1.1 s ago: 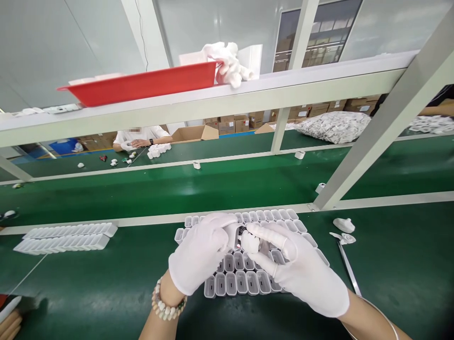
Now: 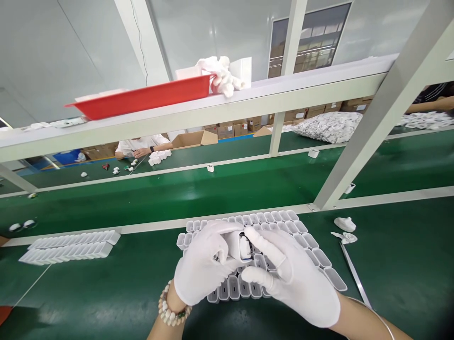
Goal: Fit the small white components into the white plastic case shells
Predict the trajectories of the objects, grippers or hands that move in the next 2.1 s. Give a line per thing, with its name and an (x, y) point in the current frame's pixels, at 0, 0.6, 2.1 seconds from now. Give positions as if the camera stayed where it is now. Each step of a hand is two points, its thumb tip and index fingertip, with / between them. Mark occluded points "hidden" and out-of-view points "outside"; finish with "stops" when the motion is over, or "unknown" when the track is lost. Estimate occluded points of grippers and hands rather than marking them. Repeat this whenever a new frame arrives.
white plastic case shell: (238, 246) (241, 257) (245, 198)
left hand: (245, 255)/(242, 236) (245, 265)/(224, 267) (173, 223)/(171, 211)
right hand: (244, 263)/(240, 239) (240, 269)/(237, 245) (239, 197)/(243, 194)

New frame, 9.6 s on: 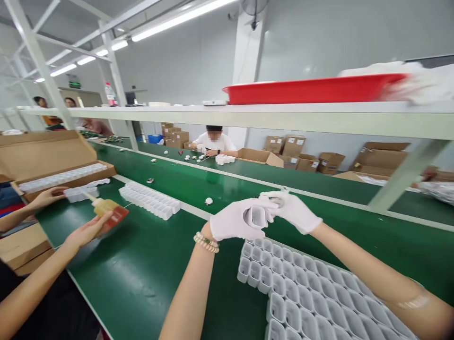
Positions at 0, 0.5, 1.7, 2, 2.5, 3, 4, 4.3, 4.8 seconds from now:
white plastic case shell: (257, 217) (323, 292) (319, 296) (317, 289) (325, 292) (340, 295) (383, 275) (394, 269) (394, 269)
small white component with circuit board: (273, 201) (452, 335) (402, 317) (412, 314) (401, 312) hidden hidden hidden hidden
white plastic case shell: (253, 237) (253, 237) (253, 237) (253, 237) (253, 237) (253, 237) (245, 224) (269, 225) (280, 217)
small white component with circuit board: (209, 200) (209, 200) (209, 200) (209, 200) (209, 200) (209, 200) (209, 200) (298, 233) (345, 239)
left hand: (268, 241)/(281, 214) (323, 293)/(395, 271) (333, 304)/(378, 269) (336, 304)/(370, 259) (358, 321)/(363, 250) (354, 331)/(368, 255) (254, 221)/(250, 221) (268, 218)/(264, 222) (277, 215)/(270, 218)
right hand: (259, 209)/(258, 201) outside/(383, 300) (376, 326)/(351, 299) (374, 320)/(366, 293) (357, 323)/(346, 293) (373, 294)/(360, 306) (332, 248)/(334, 240) (290, 232)/(288, 226) (321, 237)/(315, 228)

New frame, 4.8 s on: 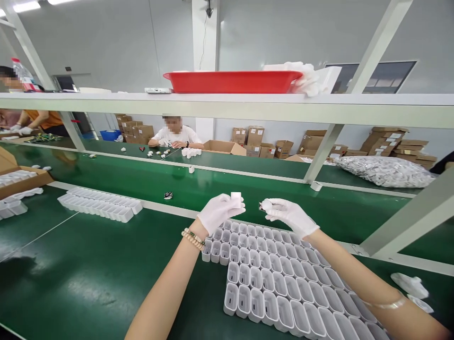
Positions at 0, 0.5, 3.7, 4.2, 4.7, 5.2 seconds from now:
white plastic case shell: (236, 199) (264, 240) (298, 221) stops
white plastic case shell: hidden hidden hidden (234, 206) (260, 236) (259, 236)
small white component with circuit board: (168, 195) (168, 195) (228, 207) (262, 212) (280, 246) (276, 247)
left hand: (230, 198)/(225, 201) (270, 247)/(262, 247) unknown
right hand: (264, 209)/(262, 203) (295, 260)/(288, 233) (224, 212)/(224, 208) (258, 217)/(257, 204) (286, 254)/(286, 236) (287, 253)/(284, 238)

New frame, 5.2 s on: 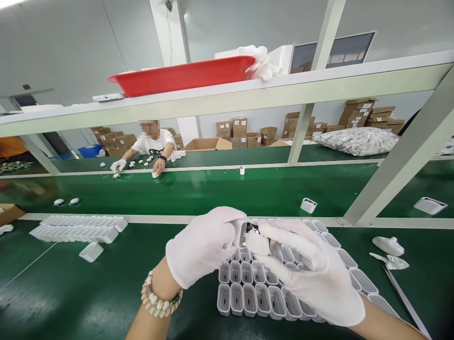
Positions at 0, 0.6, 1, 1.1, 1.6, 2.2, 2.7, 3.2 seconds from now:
white plastic case shell: (240, 232) (239, 232) (243, 236) (245, 236) (261, 237) (259, 265) (263, 230) (259, 214)
small white component with circuit board: (256, 241) (252, 237) (252, 238) (251, 237) (265, 233) hidden hidden hidden
left hand: (236, 235)/(246, 231) (233, 231)/(242, 231) (242, 238)/(249, 235) (248, 242)/(240, 247) (253, 249)/(248, 250) (259, 261)/(249, 255) (232, 231)/(234, 206) (198, 238)/(193, 230)
right hand: (263, 246)/(256, 233) (260, 244)/(252, 235) (255, 250)/(247, 228) (247, 257)/(249, 221) (262, 244)/(262, 224) (253, 266)/(257, 280) (258, 214)/(254, 217) (254, 209)/(253, 199)

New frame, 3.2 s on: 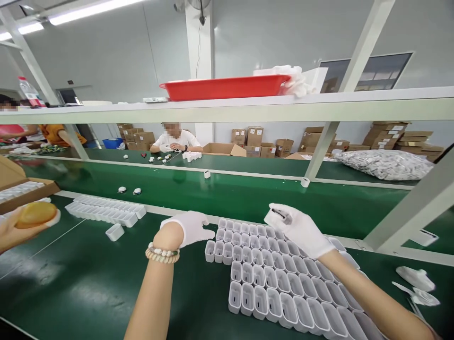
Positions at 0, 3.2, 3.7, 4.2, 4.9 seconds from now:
white plastic case shell: (277, 218) (442, 218) stops
white plastic case shell: (210, 250) (182, 197) (173, 196) (217, 209) (268, 244)
small white component with circuit board: (137, 191) hidden hidden hidden (289, 250)
left hand: (214, 233)/(208, 226) (190, 205)/(185, 199) (178, 204)/(178, 193) (213, 213)/(222, 203) (251, 239)/(271, 238)

